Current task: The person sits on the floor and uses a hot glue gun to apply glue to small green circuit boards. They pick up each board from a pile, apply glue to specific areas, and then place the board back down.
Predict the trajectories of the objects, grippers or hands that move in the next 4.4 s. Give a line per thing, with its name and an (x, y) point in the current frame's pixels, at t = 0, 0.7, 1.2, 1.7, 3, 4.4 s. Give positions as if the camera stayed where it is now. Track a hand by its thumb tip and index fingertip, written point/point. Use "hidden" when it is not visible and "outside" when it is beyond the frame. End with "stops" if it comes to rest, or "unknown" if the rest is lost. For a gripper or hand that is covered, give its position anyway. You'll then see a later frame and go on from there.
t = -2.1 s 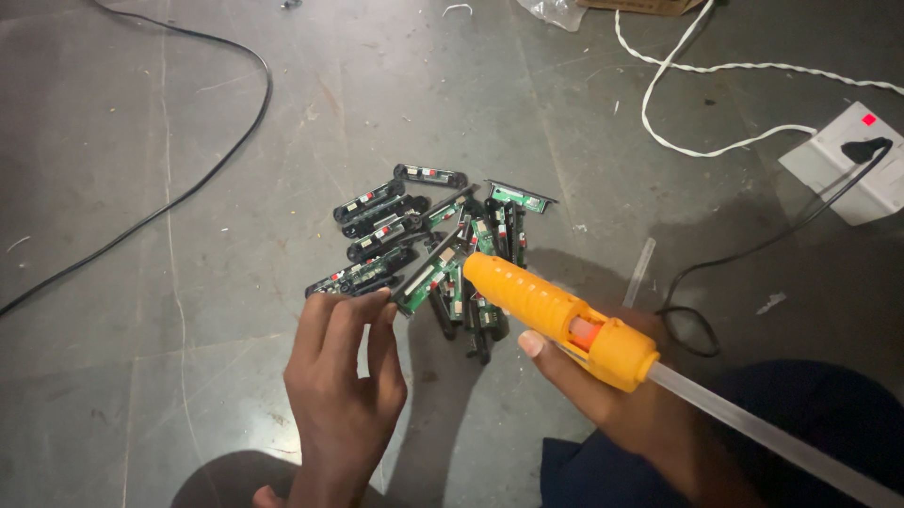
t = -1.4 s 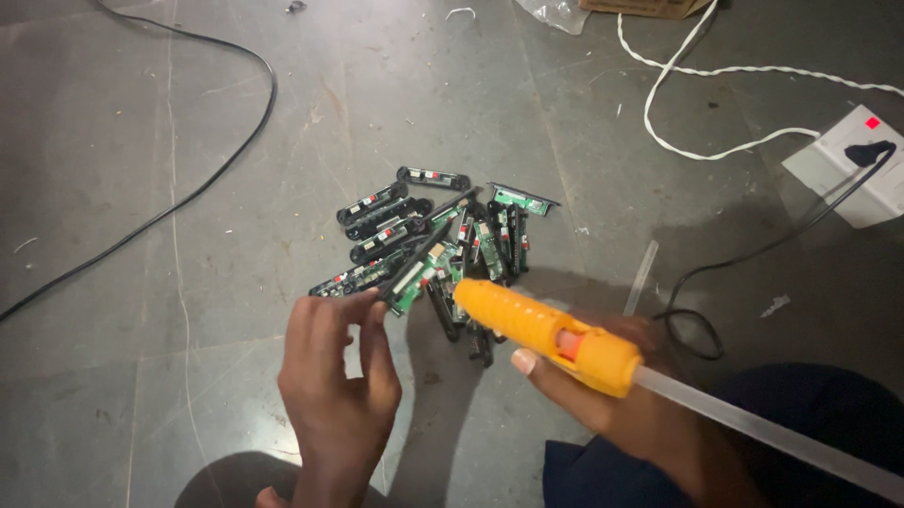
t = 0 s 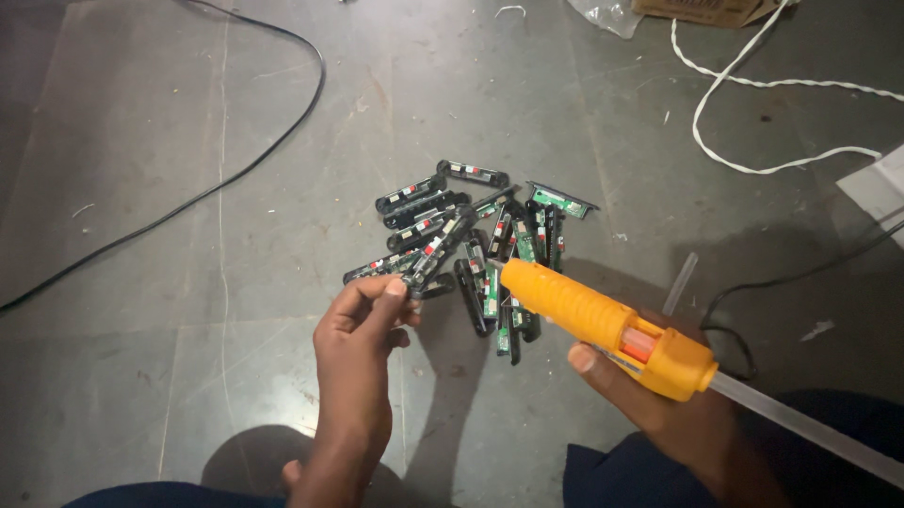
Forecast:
yellow hot glue gun: (605, 325) (594, 332) (588, 329) (598, 311) (635, 287) (636, 291)
green circuit board with black panel: (438, 250) (443, 264) (445, 264) (455, 259) (494, 281) (485, 278)
left hand: (396, 286)/(408, 289) (399, 289)/(408, 292) (402, 288)/(408, 295) (408, 294)/(419, 295) (440, 302)/(440, 286) (438, 297)/(435, 288)
right hand: (580, 362)/(588, 327) (566, 368)/(570, 341) (561, 365)/(571, 339) (569, 347)/(585, 326) (598, 313)/(615, 316) (596, 321)/(613, 322)

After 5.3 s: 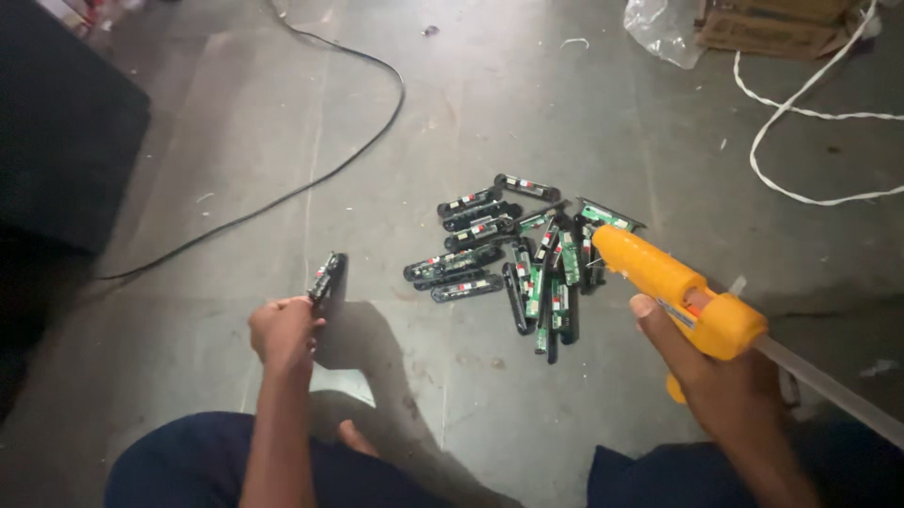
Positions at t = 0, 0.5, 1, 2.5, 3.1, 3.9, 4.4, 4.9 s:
yellow hot glue gun: (675, 289) (664, 278) (646, 270) (639, 258) (628, 264) (628, 270) (625, 274) (620, 285)
green circuit board with black panel: (326, 282) (321, 288) (306, 273) stops
green circuit board with black panel: (468, 288) (468, 288) (449, 285) (517, 290) (526, 294) (526, 300) (524, 302) (487, 266)
left hand: (302, 305)/(309, 304) (304, 289)/(297, 290) (430, 291)/(421, 281) (514, 324)/(523, 276) (526, 329)/(537, 287) (525, 333)/(539, 297) (524, 335)/(534, 297) (493, 297)/(490, 273)
right hand: (639, 315)/(661, 313) (629, 295)/(647, 291) (611, 290)/(624, 282) (589, 292)/(601, 286) (582, 298)/(596, 289) (581, 304)/(595, 299) (580, 307)/(597, 295) (591, 311)/(586, 298)

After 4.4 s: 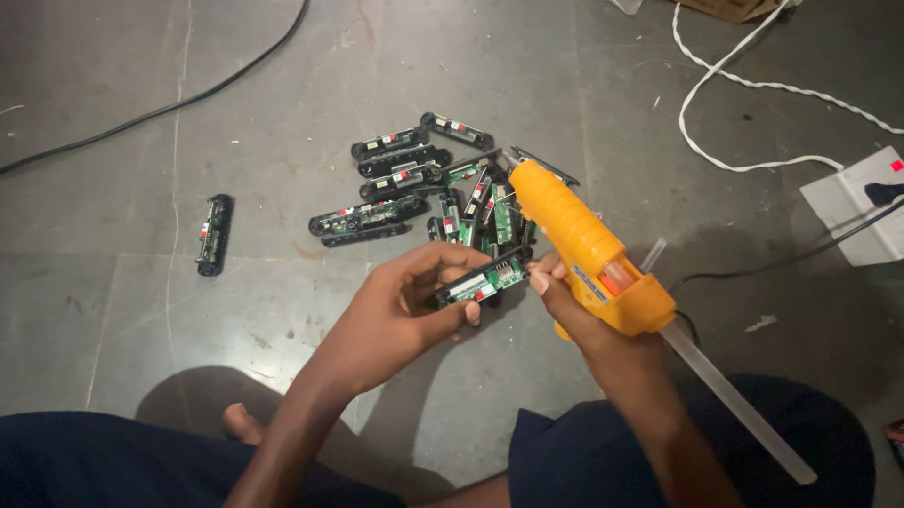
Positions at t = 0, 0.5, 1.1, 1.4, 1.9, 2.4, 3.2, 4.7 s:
yellow hot glue gun: (589, 247) (583, 260) (575, 268) (574, 273) (558, 286) (548, 299) (536, 300) (541, 305)
green circuit board with black panel: (484, 279) (444, 235) (432, 235) (423, 236) (437, 221) (440, 223) (449, 226) (441, 218)
left hand: (478, 314)/(491, 270) (443, 269)/(439, 241) (409, 244)/(430, 223) (397, 236)/(427, 218) (396, 236)/(427, 212) (397, 242)/(434, 212) (413, 252)/(443, 216) (400, 240)/(433, 205)
right hand: (539, 282)/(557, 269) (552, 288)/(546, 272) (545, 301)/(538, 292) (542, 309)/(534, 298) (536, 326)/(537, 312) (527, 349)/(529, 318) (524, 357)/(511, 327) (537, 358)/(520, 328)

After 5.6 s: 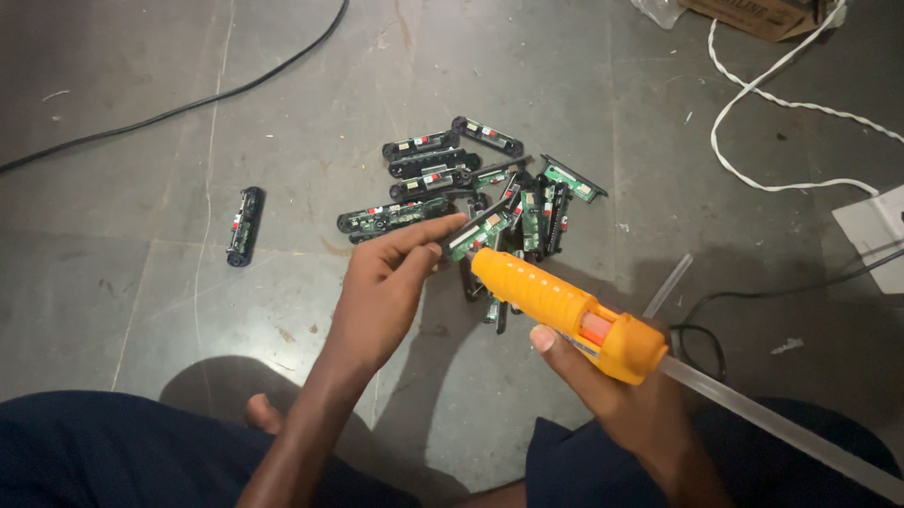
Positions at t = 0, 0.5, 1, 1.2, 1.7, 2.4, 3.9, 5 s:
yellow hot glue gun: (568, 310) (562, 311) (566, 310) (569, 306) (574, 306) (580, 304) (567, 312) (668, 272)
green circuit board with black panel: (477, 230) (484, 235) (488, 237) (487, 239) (486, 245) (481, 256) (479, 264) (454, 220)
left hand: (434, 248)/(462, 219) (442, 254)/(469, 223) (444, 259)/(472, 228) (441, 260)/(470, 229) (444, 256)/(474, 232) (438, 253)/(468, 238) (455, 249)/(468, 242) (404, 213)/(433, 208)
right hand: (543, 351)/(550, 329) (539, 358)/(534, 332) (540, 354)/(548, 332) (546, 356)/(537, 331) (548, 353)/(550, 328) (553, 346)/(562, 322) (536, 340)/(568, 337) (639, 297)/(625, 295)

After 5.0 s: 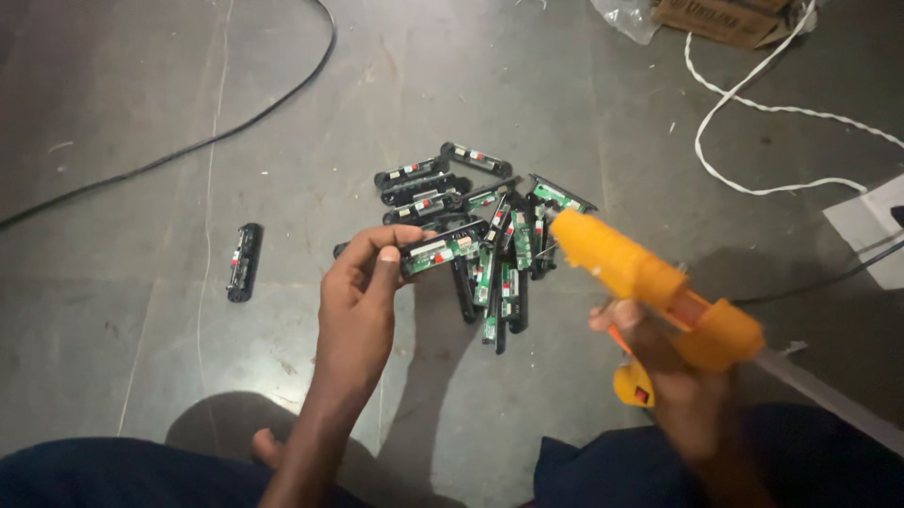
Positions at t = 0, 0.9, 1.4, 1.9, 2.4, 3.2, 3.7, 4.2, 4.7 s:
yellow hot glue gun: (653, 286) (572, 308) (573, 305) (571, 309) (577, 309) (585, 301) (578, 308) (585, 303) (591, 302)
green circuit board with black panel: (442, 247) (471, 246) (477, 250) (474, 247) stops
left hand: (393, 243)/(422, 236) (431, 257)/(451, 234) (445, 266)/(460, 236) (440, 265)/(456, 235) (437, 259)/(455, 232) (433, 260)/(454, 232) stops
right hand: (626, 312)/(614, 310) (545, 336)/(557, 321) (541, 331)/(556, 315) (541, 334)/(558, 322) (547, 334)/(562, 328) (555, 338)/(577, 324) (550, 348)/(567, 329) (554, 351)/(562, 325) (562, 346)/(564, 317)

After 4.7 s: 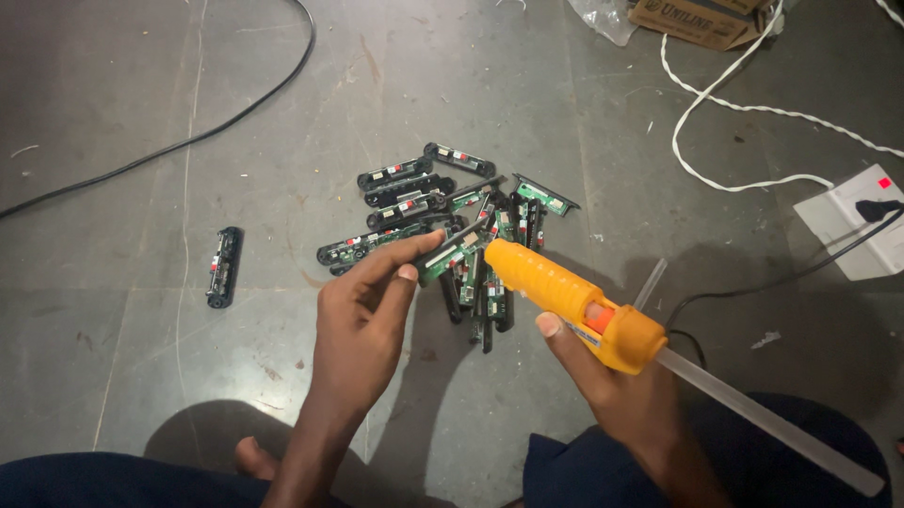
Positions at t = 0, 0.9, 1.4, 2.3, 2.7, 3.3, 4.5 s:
yellow hot glue gun: (575, 302) (582, 296) (574, 299) (575, 300) (569, 313) (551, 323) (574, 319)
right hand: (547, 347)/(548, 318) (560, 346)/(550, 315) (555, 353)/(548, 322) (555, 344)/(555, 316) (556, 360)/(543, 335) (533, 363)/(548, 343) (551, 354)/(558, 325)

